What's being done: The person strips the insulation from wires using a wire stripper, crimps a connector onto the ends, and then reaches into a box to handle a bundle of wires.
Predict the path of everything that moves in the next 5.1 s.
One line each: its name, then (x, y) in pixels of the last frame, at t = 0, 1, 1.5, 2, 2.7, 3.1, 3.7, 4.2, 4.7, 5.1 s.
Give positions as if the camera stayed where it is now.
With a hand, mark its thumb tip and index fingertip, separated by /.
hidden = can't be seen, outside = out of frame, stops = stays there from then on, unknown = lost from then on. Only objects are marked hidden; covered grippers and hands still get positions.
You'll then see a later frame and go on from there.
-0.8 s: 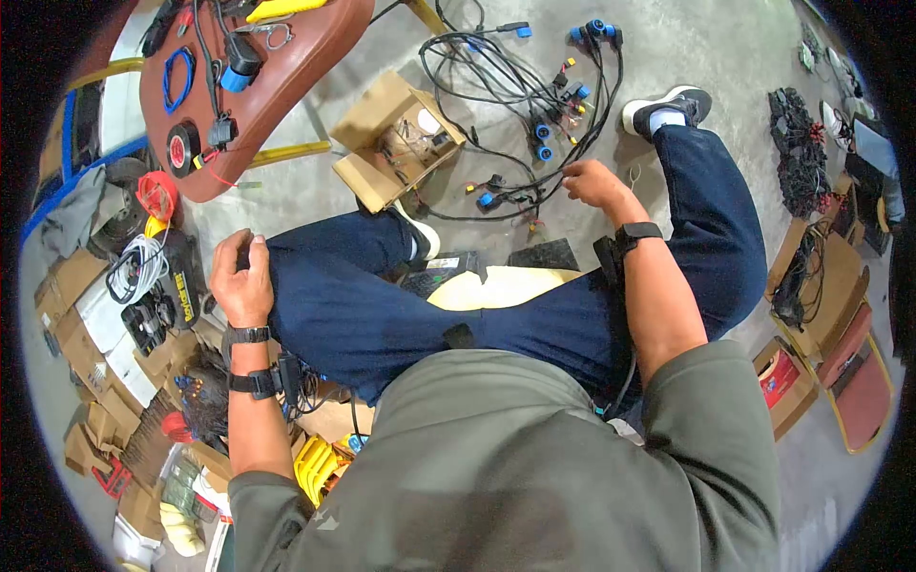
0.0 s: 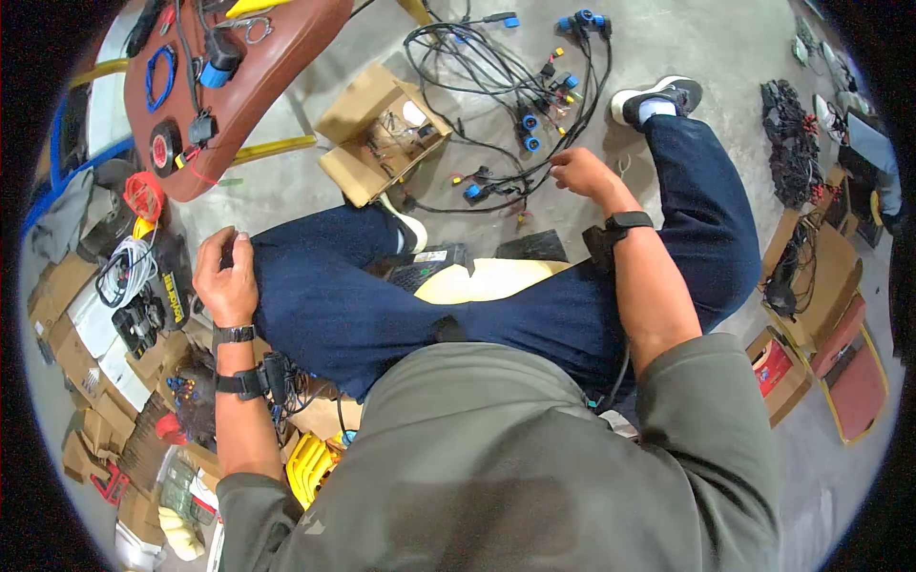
black wiring harness with blue connectors: (551, 154) (551, 154) (551, 154) (551, 154) (551, 154) (551, 154) (551, 154) (551, 154) (575, 142) (579, 125)
right hand: (552, 170)/(550, 165) (604, 109)/(617, 98) (584, 108)/(594, 94) (575, 109)/(581, 97) (553, 115)/(555, 104) (552, 120)/(553, 108) (532, 205)/(536, 202) (566, 143)/(582, 151) (579, 129)/(591, 131) (587, 105)/(586, 107)

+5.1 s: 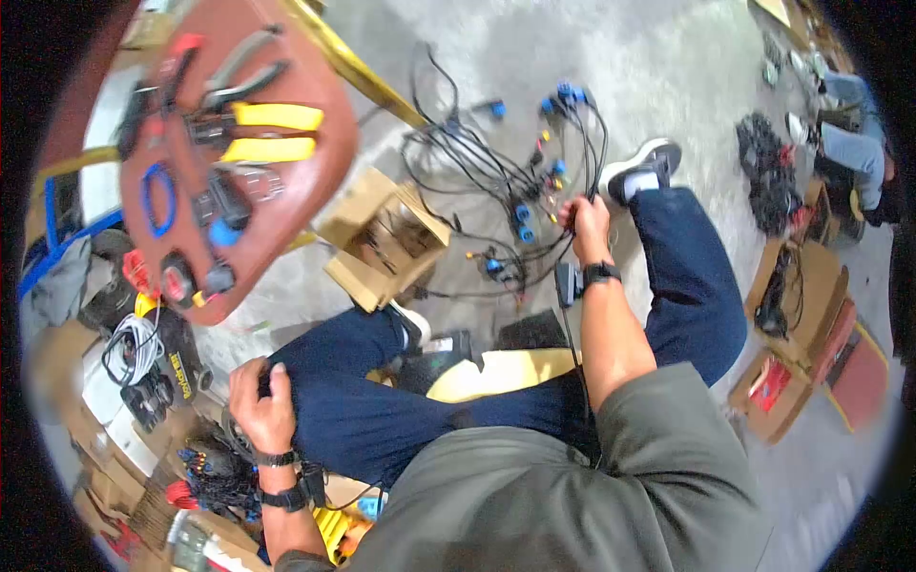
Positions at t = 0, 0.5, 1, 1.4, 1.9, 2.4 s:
black wiring harness with blue connectors: (570, 217) (601, 260) (562, 278) (542, 268) (502, 279) hidden
left hand: (275, 370)/(264, 365) (299, 442)/(283, 433) (364, 479)/(369, 474) (363, 456)/(367, 455) (343, 468)/(337, 468) (272, 417)/(276, 412)
right hand: (577, 197)/(576, 199) (640, 193)/(647, 219) (579, 231)/(596, 259) (548, 247)/(550, 259) (523, 301)/(529, 297) (511, 326)/(518, 327)

